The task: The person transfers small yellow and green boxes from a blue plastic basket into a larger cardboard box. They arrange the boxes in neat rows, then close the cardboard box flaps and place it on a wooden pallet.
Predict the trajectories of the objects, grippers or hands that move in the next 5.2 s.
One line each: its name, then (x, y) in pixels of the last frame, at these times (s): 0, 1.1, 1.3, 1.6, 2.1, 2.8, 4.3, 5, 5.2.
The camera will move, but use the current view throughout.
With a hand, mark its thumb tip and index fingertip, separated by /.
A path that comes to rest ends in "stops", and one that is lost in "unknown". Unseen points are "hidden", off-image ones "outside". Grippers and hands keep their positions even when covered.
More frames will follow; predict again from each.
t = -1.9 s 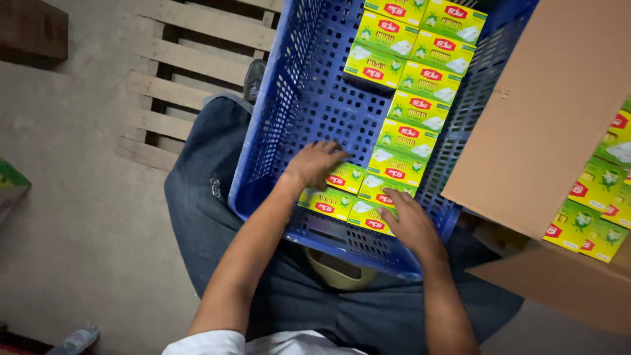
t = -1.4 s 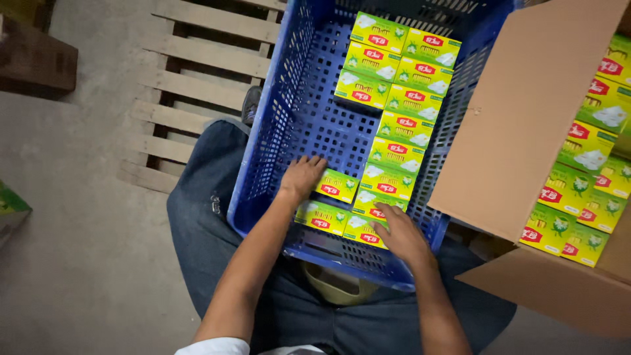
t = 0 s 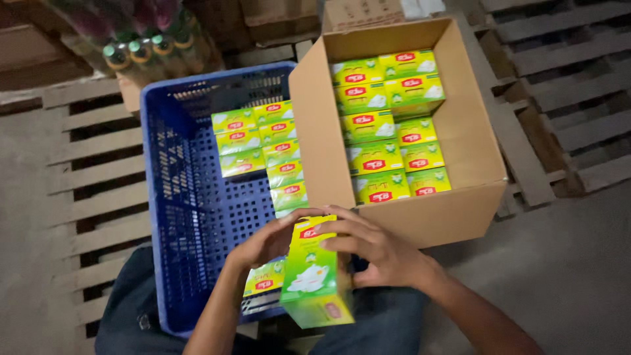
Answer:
small yellow and green box: (317, 271) (417, 119) (414, 120) (414, 122) (419, 122) (424, 119) stops
small yellow and green box: (264, 279) (264, 279) (264, 279) (264, 279) (264, 279) (264, 279) (246, 256) (299, 286) (367, 227)
left hand: (296, 215)/(328, 211) (379, 226)/(377, 202) (381, 224)/(379, 200) (382, 226)/(378, 202) (381, 226)/(379, 202) (326, 251)/(323, 214) (239, 280)/(230, 243) (277, 312)/(277, 233) (299, 235)/(301, 207)
right hand: (333, 279)/(318, 246) (439, 131)/(411, 100) (444, 132)/(410, 101) (454, 140)/(408, 101) (416, 138)/(408, 98) (369, 182)/(352, 165) (294, 253)/(283, 238) (317, 304)/(303, 248) (391, 263)/(389, 200)

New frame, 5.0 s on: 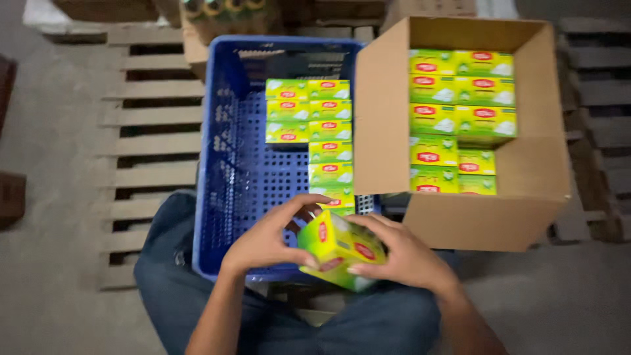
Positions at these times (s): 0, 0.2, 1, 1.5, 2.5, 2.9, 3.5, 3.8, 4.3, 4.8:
small yellow and green box: (341, 250) (413, 212) (495, 152) (484, 152) (480, 157) (493, 151) stops
left hand: (320, 267)/(328, 197) (348, 204)/(352, 179) (420, 234)/(439, 193) (416, 236)/(433, 196) (420, 245)/(435, 196) (403, 243)/(408, 184) (315, 221)/(301, 215) (331, 228)/(319, 221) (332, 217)/(314, 211) (315, 221)/(303, 229)
right hand: (351, 273)/(345, 218) (430, 252)/(439, 192) (502, 172)/(490, 130) (506, 171)/(466, 131) (502, 177)/(476, 118) (431, 163)/(430, 143) (356, 244)/(347, 236) (353, 233)/(346, 224) stops

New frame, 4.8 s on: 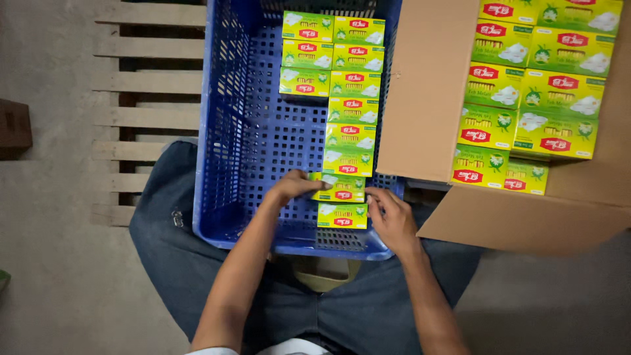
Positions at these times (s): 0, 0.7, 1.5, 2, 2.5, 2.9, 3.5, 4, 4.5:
small yellow and green box: (338, 188) (339, 211) (596, 108) (610, 156) (565, 165) (551, 167) (540, 173) (544, 175) (555, 176)
left hand: (329, 187)/(315, 192) (324, 192)/(311, 191) (368, 160)/(370, 148) (495, 222)/(518, 182) (486, 215)/(504, 178) (481, 209)/(499, 178) (479, 210)/(496, 177) (472, 211)/(499, 181) (319, 218)/(329, 189)
right hand: (371, 202)/(364, 193) (333, 244)/(344, 183) (544, 158)/(612, 98) (601, 186)/(581, 127) (556, 194)/(536, 137) (531, 197)/(557, 166) (543, 180)/(544, 171) (550, 168)/(535, 174) (444, 219)/(452, 219)

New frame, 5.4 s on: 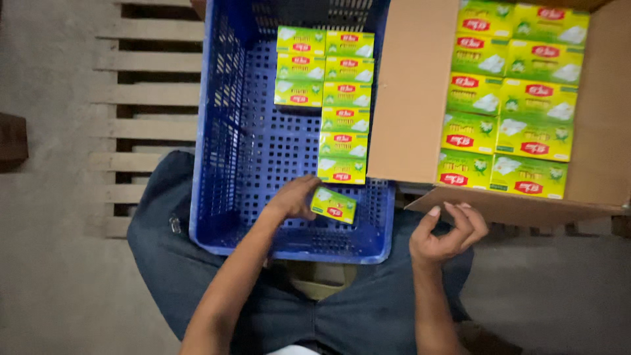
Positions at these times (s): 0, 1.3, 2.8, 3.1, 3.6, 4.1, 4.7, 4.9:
small yellow and green box: (333, 205) (523, 102) (561, 14) (584, 5) (579, 12) stops
small yellow and green box: (298, 94) (298, 94) (298, 94) (298, 94) (298, 94) (305, 100) (304, 96) (304, 106)
left hand: (312, 218)/(321, 184) (451, 181)/(433, 121) (440, 171)/(445, 132) (446, 179)/(436, 126) (315, 158)/(312, 140) (296, 124)/(288, 90) (297, 123)/(284, 94) (294, 130)/(284, 95)
right hand: (438, 208)/(449, 207) (539, 133)/(569, 70) (577, 32)/outside (569, 59)/(572, 24) (344, 214)/(331, 202) (335, 207)/(332, 190) stops

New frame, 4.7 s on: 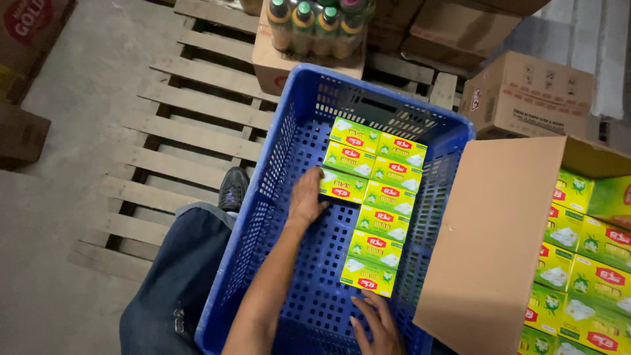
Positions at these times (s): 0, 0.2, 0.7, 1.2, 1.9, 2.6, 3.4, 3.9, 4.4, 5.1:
small yellow and green box: (342, 185) (339, 192) (332, 200) outside outside outside outside outside stops
small yellow and green box: (368, 277) (368, 277) (368, 277) (368, 277) (368, 277) (368, 277) (368, 277) (368, 277) (364, 275) (348, 277)
left hand: (327, 205)/(322, 176) (321, 209)/(320, 174) (318, 218)/(314, 185) outside/(392, 317) outside/(552, 329) outside/(519, 327) outside/(525, 324) (343, 294)/(349, 263) (338, 288)/(348, 252) (329, 304)/(329, 258)
right hand: (353, 319)/(352, 299) (354, 318)/(352, 299) (359, 314)/(358, 296) outside/(448, 354) (626, 344)/outside outside outside (519, 347)/(535, 329) (513, 337)/(516, 321) (512, 335)/(514, 322)

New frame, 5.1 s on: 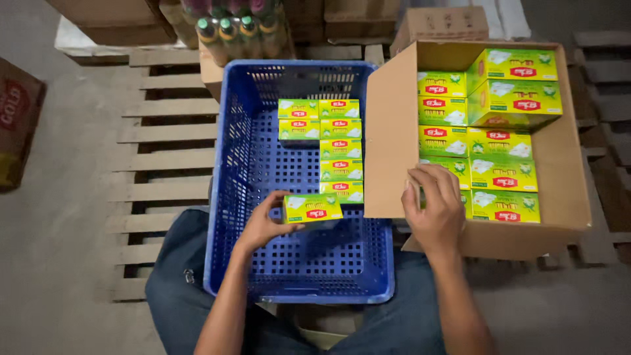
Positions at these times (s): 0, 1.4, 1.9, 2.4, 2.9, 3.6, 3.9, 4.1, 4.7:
small yellow and green box: (313, 208) (510, 141) (508, 135) (502, 134) (520, 133) (517, 149) stops
small yellow and green box: (299, 129) (299, 129) (299, 129) (299, 129) (299, 129) (299, 129) (299, 129) (301, 131) (299, 148)
left hand: (301, 229)/(292, 197) (441, 221)/(436, 210) (435, 222)/(433, 210) (432, 223)/(428, 206) (421, 240)/(419, 194) (293, 191)/(287, 171) (289, 165)/(283, 138) (288, 155)/(285, 123) (291, 170)/(280, 144)
right hand: (412, 181)/(410, 171) (527, 164)/(524, 115) (541, 162)/(524, 109) (532, 168)/(516, 115) (506, 161)/(507, 121) (329, 245)/(319, 231) (329, 244)/(323, 230) (334, 255)/(327, 238) (329, 249)/(324, 236)

